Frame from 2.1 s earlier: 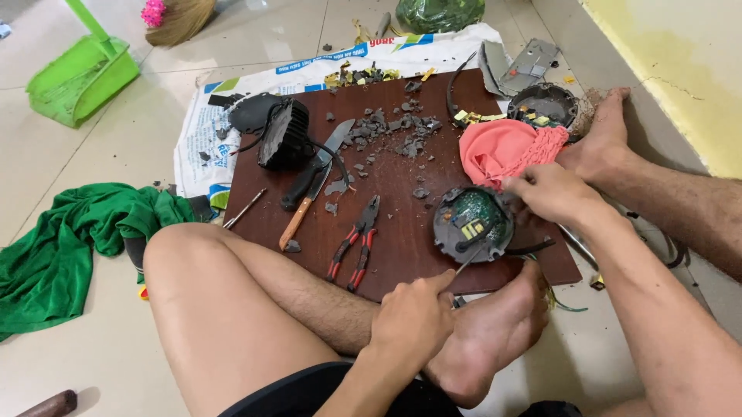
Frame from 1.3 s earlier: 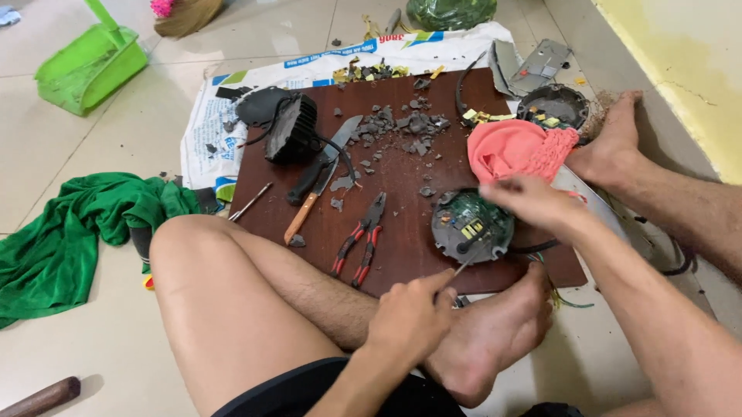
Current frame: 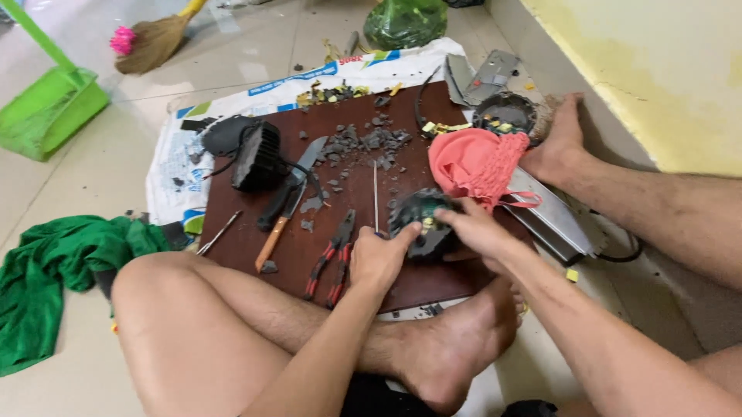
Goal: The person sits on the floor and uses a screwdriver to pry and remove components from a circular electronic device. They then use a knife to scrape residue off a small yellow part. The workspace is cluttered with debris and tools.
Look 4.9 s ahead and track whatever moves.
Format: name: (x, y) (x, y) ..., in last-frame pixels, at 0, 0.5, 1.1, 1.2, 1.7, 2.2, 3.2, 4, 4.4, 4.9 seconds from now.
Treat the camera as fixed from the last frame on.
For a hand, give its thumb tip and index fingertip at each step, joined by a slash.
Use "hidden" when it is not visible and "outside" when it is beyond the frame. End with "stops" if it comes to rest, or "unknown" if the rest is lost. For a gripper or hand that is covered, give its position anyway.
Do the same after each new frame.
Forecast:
round black housing with green circuit board: (422, 222) (411, 224) (405, 221) (408, 222) (402, 219) (432, 240) (441, 262) (429, 246) (431, 245) (440, 250)
blue-handled screwdriver: (377, 226) (373, 232) (366, 261) (368, 263) (360, 267) (380, 286) (406, 306) (398, 287) (386, 271) (396, 268)
left hand: (414, 230)/(380, 239) (394, 227)/(377, 237) (364, 267)/(370, 275) (365, 273)/(371, 279) (362, 282)/(359, 280) (373, 300)/(376, 290) (398, 322)/(407, 309) (396, 303)/(397, 287) (379, 282)/(392, 275) (401, 248)/(402, 255)
right hand: (434, 211)/(447, 203) (428, 212)/(446, 199) (428, 224)/(438, 211) (416, 217)/(436, 211) (401, 215)/(428, 191) (453, 204)/(452, 216) (435, 222)/(448, 233) (434, 211)/(453, 217) (426, 207)/(443, 216) (451, 195)/(454, 218)

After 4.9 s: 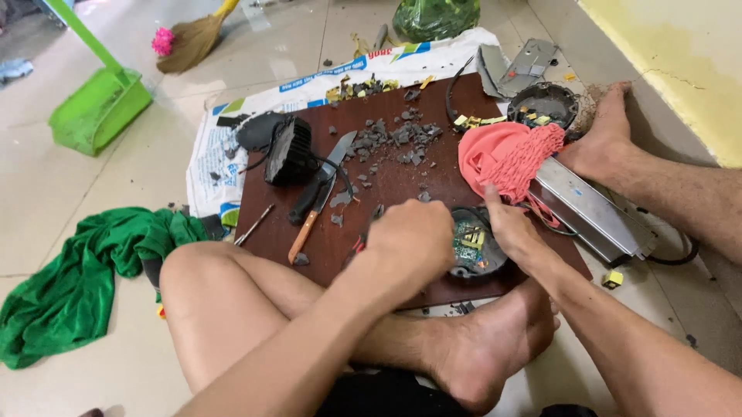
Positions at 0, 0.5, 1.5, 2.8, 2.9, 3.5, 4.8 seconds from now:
round black housing with green circuit board: (470, 243) (465, 243) (467, 225) (472, 247) (472, 246) (474, 250) (470, 216)
blue-handled screwdriver: (424, 259) (455, 251) (384, 262) (414, 271) (414, 272) hidden (428, 266)
pink cloth: (507, 159) (507, 159) (510, 128) (502, 156) stops
left hand: (433, 240)/(433, 246) (424, 271)/(430, 277) (401, 276)/(402, 258) (415, 278)/(427, 277) (413, 282)/(426, 277) (439, 289)/(435, 287) (440, 271)/(444, 269)
right hand: (483, 188)/(485, 212) (489, 188)/(485, 218) (489, 180)/(478, 181) (485, 212)/(492, 224) (484, 212)/(492, 224) (489, 206)/(487, 217) (502, 194)/(512, 205)

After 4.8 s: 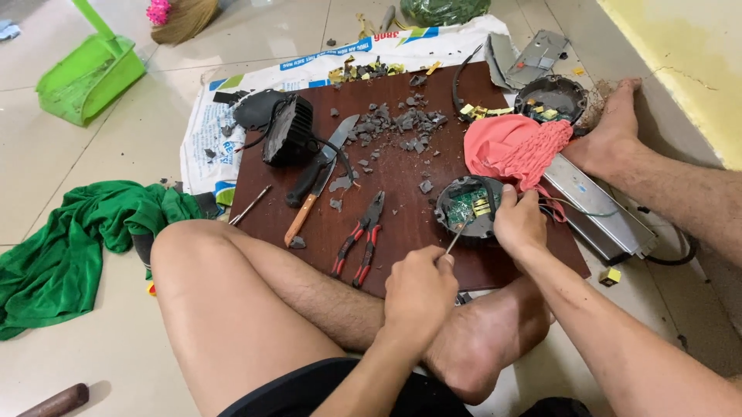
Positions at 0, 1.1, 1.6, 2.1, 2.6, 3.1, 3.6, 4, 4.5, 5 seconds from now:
round black housing with green circuit board: (473, 208) (468, 218) (466, 219) (471, 232) (481, 250) (476, 250) (461, 254) (473, 209) (468, 215) (466, 215)
blue-handled screwdriver: (444, 255) (411, 247) (381, 229) (413, 251) (413, 251) (413, 251) (413, 251) (406, 246) (399, 268) (426, 268)
red and black pliers: (364, 233) (364, 233) (364, 233) (364, 217) (416, 214) (410, 218) (362, 223) (351, 235) stops
left hand: (444, 262)/(447, 260) (409, 261)/(412, 246) (379, 252)/(379, 234) (350, 232)/(340, 224) (400, 240)/(420, 200) (398, 245)/(410, 206) (368, 236)/(349, 222) (406, 277)/(393, 262) (414, 274)/(431, 264) (426, 276)/(442, 272)
right hand: (507, 188)/(516, 199) (491, 188)/(494, 201) (490, 187)/(493, 203) (482, 187)/(487, 206) (470, 201)/(482, 220) (475, 191)/(483, 211) (450, 234)/(464, 214) (488, 194)/(504, 192) (471, 197)/(494, 199) (471, 201)/(493, 193)

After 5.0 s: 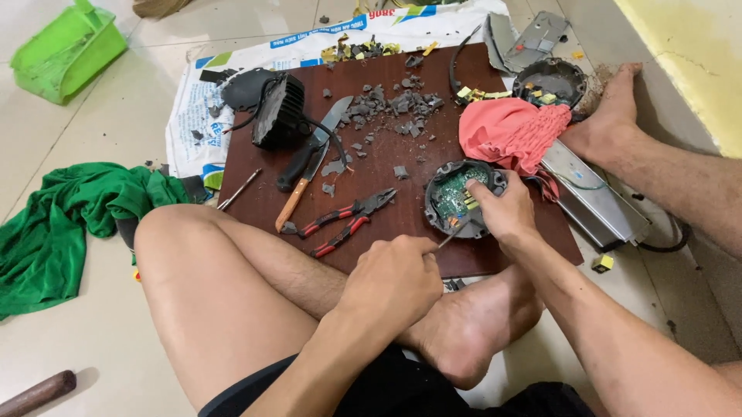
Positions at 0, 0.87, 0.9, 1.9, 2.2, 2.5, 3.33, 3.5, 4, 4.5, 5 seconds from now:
round black housing with green circuit board: (464, 199) (467, 199) (467, 200) (467, 195) (477, 209) (489, 206) (495, 200) (495, 200) (499, 200) (500, 208) (490, 213)
blue-handled screwdriver: (438, 248) hidden hidden hidden hidden (444, 241) (461, 241) (461, 242) (435, 214) (448, 232) (437, 228)
left hand: (424, 260)/(440, 256) (497, 249)/(474, 206) (495, 250)/(472, 212) (431, 255)/(434, 241) (442, 260)/(449, 253) (462, 281)/(462, 251) (483, 283)/(472, 252) (485, 280)/(473, 252) (425, 232)/(440, 225) (448, 252)/(461, 234) (460, 235)/(473, 225)
right hand: (470, 184)/(492, 177) (478, 191)/(499, 185) (478, 190)/(500, 185) (476, 180)/(500, 142) (448, 166)/(471, 169) (476, 156)/(493, 171) (497, 149)/(507, 173) (498, 147)/(509, 171) (493, 149)/(506, 168) (478, 158)/(497, 173) (502, 168)/(517, 188)

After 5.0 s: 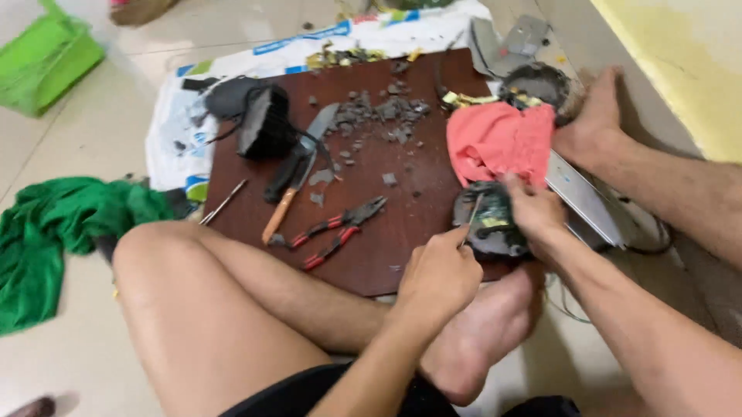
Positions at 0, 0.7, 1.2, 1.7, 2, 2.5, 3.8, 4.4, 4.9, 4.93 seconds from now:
round black housing with green circuit board: (494, 220) (508, 209) (519, 222) (515, 221) (514, 218) (512, 219) (507, 227) (511, 219) stops
blue-handled screwdriver: (461, 244) (473, 237) (484, 244) (482, 256) (480, 263) (456, 240) (483, 265) (480, 259) stops
left hand: (468, 243)/(480, 233) (449, 262)/(473, 248) (467, 258)/(452, 256) (494, 276)/(473, 286) (505, 302)/(480, 285) (431, 254)/(453, 258) (518, 298)/(483, 283) (467, 265)/(461, 270) (505, 298)/(478, 259) (513, 303)/(481, 260)
right hand: (509, 175)/(522, 195) (510, 161)/(526, 177) (494, 171)/(510, 177) (508, 176)/(520, 186) (514, 170)/(527, 189) (504, 170)/(518, 182) (509, 174)/(524, 186) (510, 172)/(524, 184) (516, 167)/(528, 179) (516, 167)/(527, 179)

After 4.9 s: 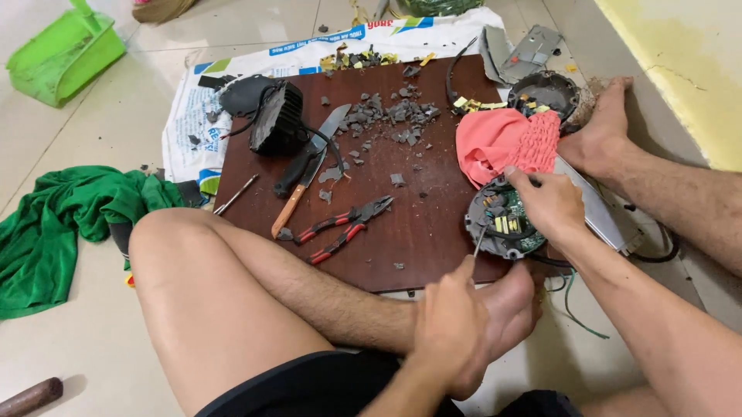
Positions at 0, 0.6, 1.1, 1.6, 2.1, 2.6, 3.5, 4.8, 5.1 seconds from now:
round black housing with green circuit board: (508, 219) (506, 222) (500, 226) (496, 227) (497, 227) (495, 230) (500, 223) stops
blue-handled screwdriver: (473, 257) (453, 249) hidden hidden hidden hidden (466, 236) (439, 244) (439, 245)
left hand: (505, 303)/(475, 262) (443, 261)/(459, 252) (450, 257)/(449, 260) (443, 252)/(447, 261) (437, 254)/(438, 260) (458, 255)/(462, 266) (434, 246)/(445, 250) (409, 262)/(437, 251) (418, 260)/(437, 250)
right hand: (507, 172)/(519, 184) (500, 173)/(513, 186) (483, 177)/(497, 189) (481, 182)/(493, 195) (480, 182)/(492, 193) (478, 182)/(490, 194) (482, 177)/(497, 195) (486, 173)/(498, 183) (482, 175)/(493, 185)

